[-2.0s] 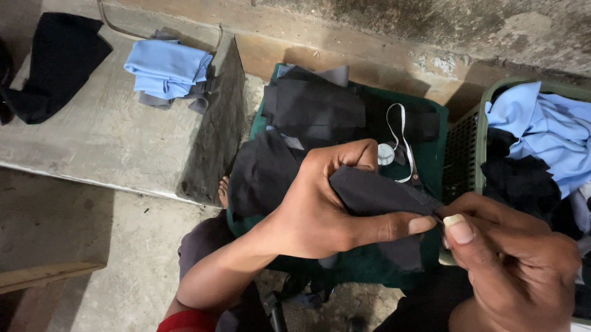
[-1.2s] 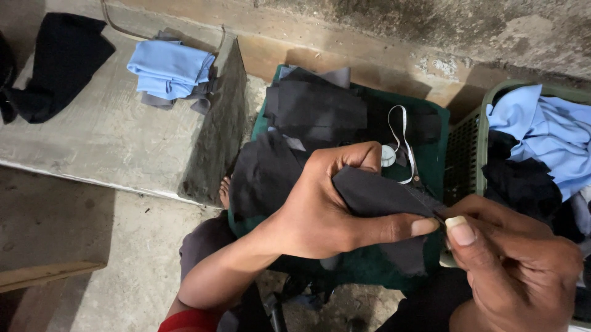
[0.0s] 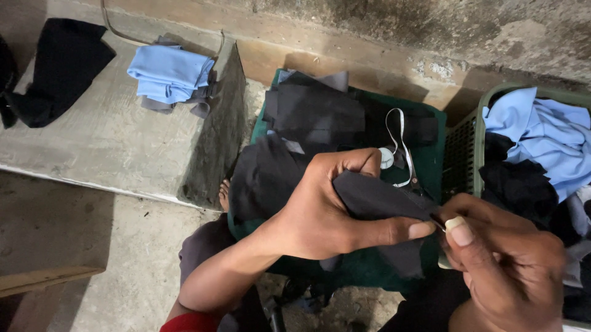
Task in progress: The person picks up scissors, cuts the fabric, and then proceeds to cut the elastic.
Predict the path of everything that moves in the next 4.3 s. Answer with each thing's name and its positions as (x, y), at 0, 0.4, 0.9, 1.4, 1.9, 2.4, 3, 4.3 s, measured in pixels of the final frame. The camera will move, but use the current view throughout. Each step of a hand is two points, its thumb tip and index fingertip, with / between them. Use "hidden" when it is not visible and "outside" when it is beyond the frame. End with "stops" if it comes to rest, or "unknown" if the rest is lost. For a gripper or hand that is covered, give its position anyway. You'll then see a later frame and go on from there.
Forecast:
small metal thread snips: (441, 226) (438, 225) (438, 225) (437, 224) (437, 224) (437, 224) (437, 224) (460, 220)
left hand: (422, 228)/(348, 197) (422, 229)/(347, 199) (423, 229)/(351, 199) (421, 228)/(348, 197) (420, 226)/(349, 199) (420, 226)/(350, 201) (420, 228)/(350, 202) (420, 230)/(363, 202)
right hand: (455, 223)/(465, 272) (450, 224)/(461, 268) (448, 220)/(459, 267) (447, 220)/(457, 261) (449, 221)/(455, 259) (448, 222)/(452, 265) (447, 223)/(436, 240) (417, 212)/(423, 222)

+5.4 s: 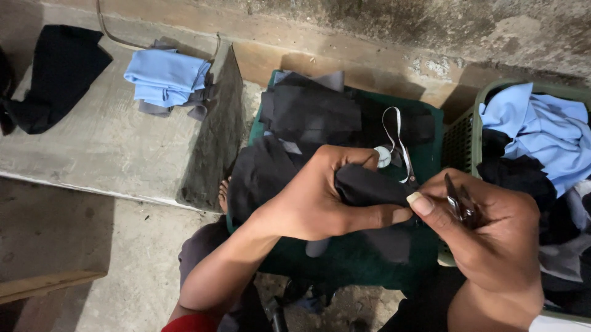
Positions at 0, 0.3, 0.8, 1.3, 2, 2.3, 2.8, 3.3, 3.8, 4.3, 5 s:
small metal thread snips: (459, 203) (478, 195) (433, 225) (426, 218) (425, 218) hidden hidden hidden hidden hidden hidden
left hand: (406, 215)/(344, 194) (399, 214)/(347, 200) (398, 217)/(324, 196) (401, 223)/(329, 196) (402, 227)/(328, 193) (403, 223)/(331, 194) (403, 225)/(331, 192) (404, 226)/(331, 194) (404, 223)/(332, 194) (402, 223)/(335, 202) (404, 228)/(332, 195)
right hand: (415, 196)/(421, 214) (438, 186)/(442, 213) (449, 218)/(443, 248) (438, 210)/(455, 257) (432, 212)/(442, 252) (433, 211)/(453, 256) (432, 216)/(444, 252) (432, 214)/(442, 251) (429, 210)/(451, 252) (433, 216)/(451, 259) (428, 213)/(451, 256)

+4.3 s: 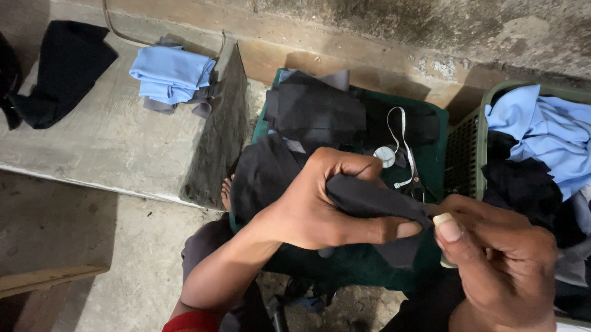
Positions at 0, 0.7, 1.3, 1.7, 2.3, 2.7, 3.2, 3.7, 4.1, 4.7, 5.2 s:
right hand: (441, 220)/(459, 264) (437, 217)/(459, 261) (436, 217)/(461, 261) (445, 217)/(464, 264) (438, 218)/(454, 258) (437, 216)/(457, 259) (434, 215)/(436, 241) (437, 217)/(445, 249) (434, 214)/(451, 257) (432, 213)/(425, 237) (433, 213)/(431, 241)

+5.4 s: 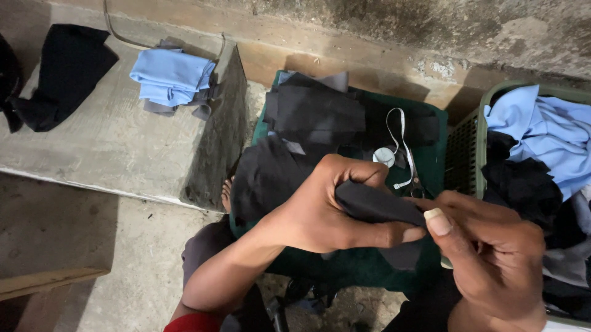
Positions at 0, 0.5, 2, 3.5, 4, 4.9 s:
dark grey fabric piece: (384, 209) (385, 210) (377, 194) (390, 208) stops
small metal thread snips: hidden hidden (476, 198) (434, 216) (431, 214) hidden
left hand: (414, 232)/(344, 204) (417, 233)/(350, 210) (409, 211)/(332, 192) (422, 228)/(350, 203) stops
right hand: (433, 216)/(415, 218) (432, 221)/(414, 208) (461, 204)/(451, 176) (446, 215)/(417, 202) (444, 212)/(424, 237) (439, 216)/(415, 208)

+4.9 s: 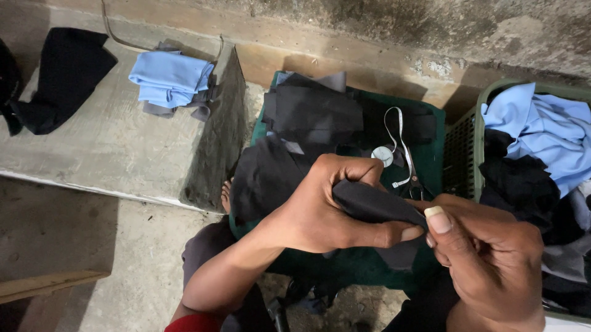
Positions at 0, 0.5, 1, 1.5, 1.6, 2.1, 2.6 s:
dark grey fabric piece: (383, 208) (383, 209) (384, 208) (384, 207) (384, 207) (369, 193) (367, 185)
small metal thread snips: hidden hidden hidden (428, 212) (429, 209) (464, 174) hidden
left hand: (414, 232)/(344, 200) (414, 232)/(344, 200) (415, 230)/(346, 201) (414, 230)/(345, 199) (415, 230)/(345, 199) (402, 206)/(329, 202) (394, 195)/(322, 194)
right hand: (433, 216)/(409, 209) (433, 211)/(450, 259) (432, 214)/(449, 258) (441, 212)/(436, 242) (446, 209)/(444, 248) (434, 155)/(422, 153) (382, 180)/(381, 182)

